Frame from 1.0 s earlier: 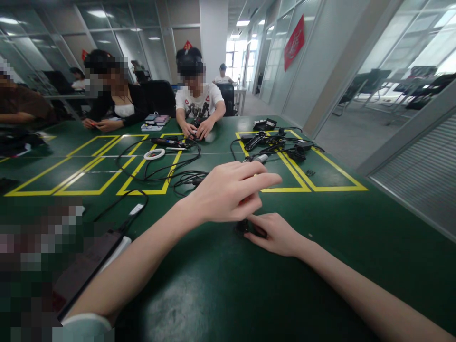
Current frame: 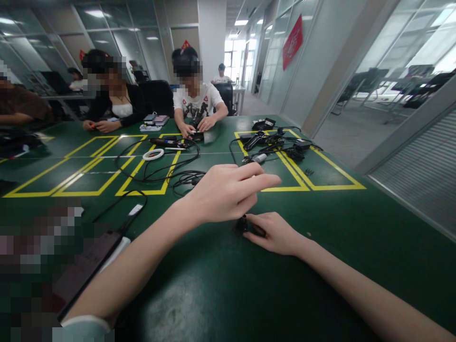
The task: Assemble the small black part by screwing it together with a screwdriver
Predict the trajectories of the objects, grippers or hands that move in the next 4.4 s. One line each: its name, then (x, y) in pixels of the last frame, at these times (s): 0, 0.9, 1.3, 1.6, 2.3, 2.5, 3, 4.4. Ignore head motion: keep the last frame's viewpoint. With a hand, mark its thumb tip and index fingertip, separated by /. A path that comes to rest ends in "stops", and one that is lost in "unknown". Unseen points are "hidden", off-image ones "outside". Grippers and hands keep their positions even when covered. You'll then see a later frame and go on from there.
orange and black screwdriver: hidden hidden hidden hidden (250, 177) (249, 180) (248, 187) (247, 188)
left hand: (254, 187)/(273, 183) (255, 187)/(273, 185) (255, 187)/(275, 183) (257, 193)/(278, 187) (258, 185)/(275, 180) (267, 196)/(277, 184) (269, 192)/(274, 180) (270, 186)/(260, 191)

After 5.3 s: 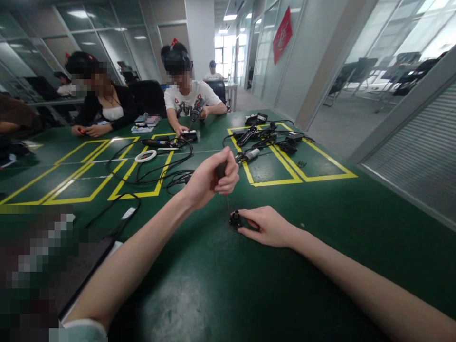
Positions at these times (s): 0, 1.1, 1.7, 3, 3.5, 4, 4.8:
orange and black screwdriver: (224, 179) (230, 189) (232, 192) (224, 187) (229, 188) (230, 187) (230, 192)
left hand: (238, 148)/(225, 173) (248, 170)/(236, 175) (245, 174)/(238, 179) (246, 171)/(232, 178) (241, 161)/(236, 178) (241, 158)/(235, 179) (246, 168)/(237, 183)

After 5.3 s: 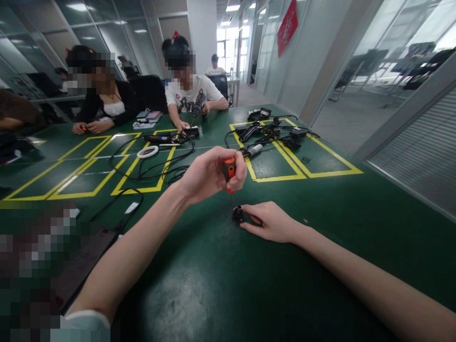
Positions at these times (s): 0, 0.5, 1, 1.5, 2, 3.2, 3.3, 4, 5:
left hand: (243, 147)/(237, 177) (253, 157)/(235, 168) (242, 153)/(243, 170) (244, 149)/(244, 168) (250, 163)/(237, 169) (243, 157)/(240, 174) (246, 163)/(239, 171) (248, 159)/(239, 170) (241, 150)/(237, 176)

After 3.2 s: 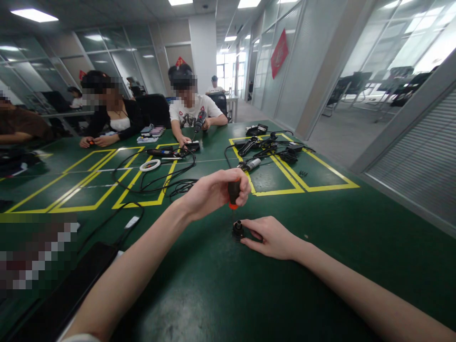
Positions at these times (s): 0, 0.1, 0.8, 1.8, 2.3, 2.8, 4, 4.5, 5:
left hand: (242, 174)/(240, 190) (245, 180)/(238, 187) (246, 177)/(238, 186) (240, 168)/(236, 192) (241, 167)/(241, 187) (248, 181)/(240, 185) (249, 188)/(237, 189) (242, 180)/(240, 188) (241, 174)/(239, 192)

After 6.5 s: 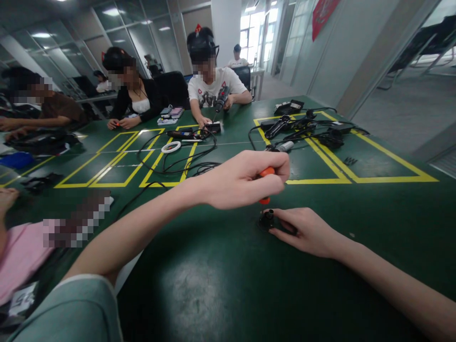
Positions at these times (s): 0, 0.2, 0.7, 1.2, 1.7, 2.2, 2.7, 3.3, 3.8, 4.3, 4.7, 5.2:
left hand: (279, 183)/(270, 190) (275, 181)/(268, 190) (300, 177)/(303, 182) (300, 182)/(312, 186) (294, 182)/(310, 190) (287, 183)/(300, 191) (288, 180)/(302, 185) (285, 182)/(296, 183) (282, 182)/(295, 182) (283, 184)/(299, 181) (285, 178)/(312, 174) (281, 173)/(305, 171)

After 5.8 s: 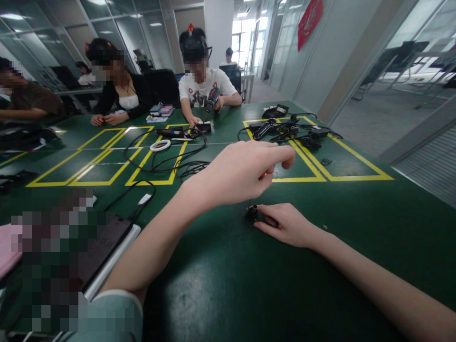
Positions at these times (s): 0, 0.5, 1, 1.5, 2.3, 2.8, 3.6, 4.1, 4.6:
left hand: (265, 173)/(282, 173) (264, 174)/(282, 175) (263, 177)/(276, 179) (263, 176)/(275, 177) (259, 179)/(277, 179) (261, 182)/(277, 181) (261, 177)/(279, 178) (262, 175)/(278, 178) (265, 172)/(277, 177)

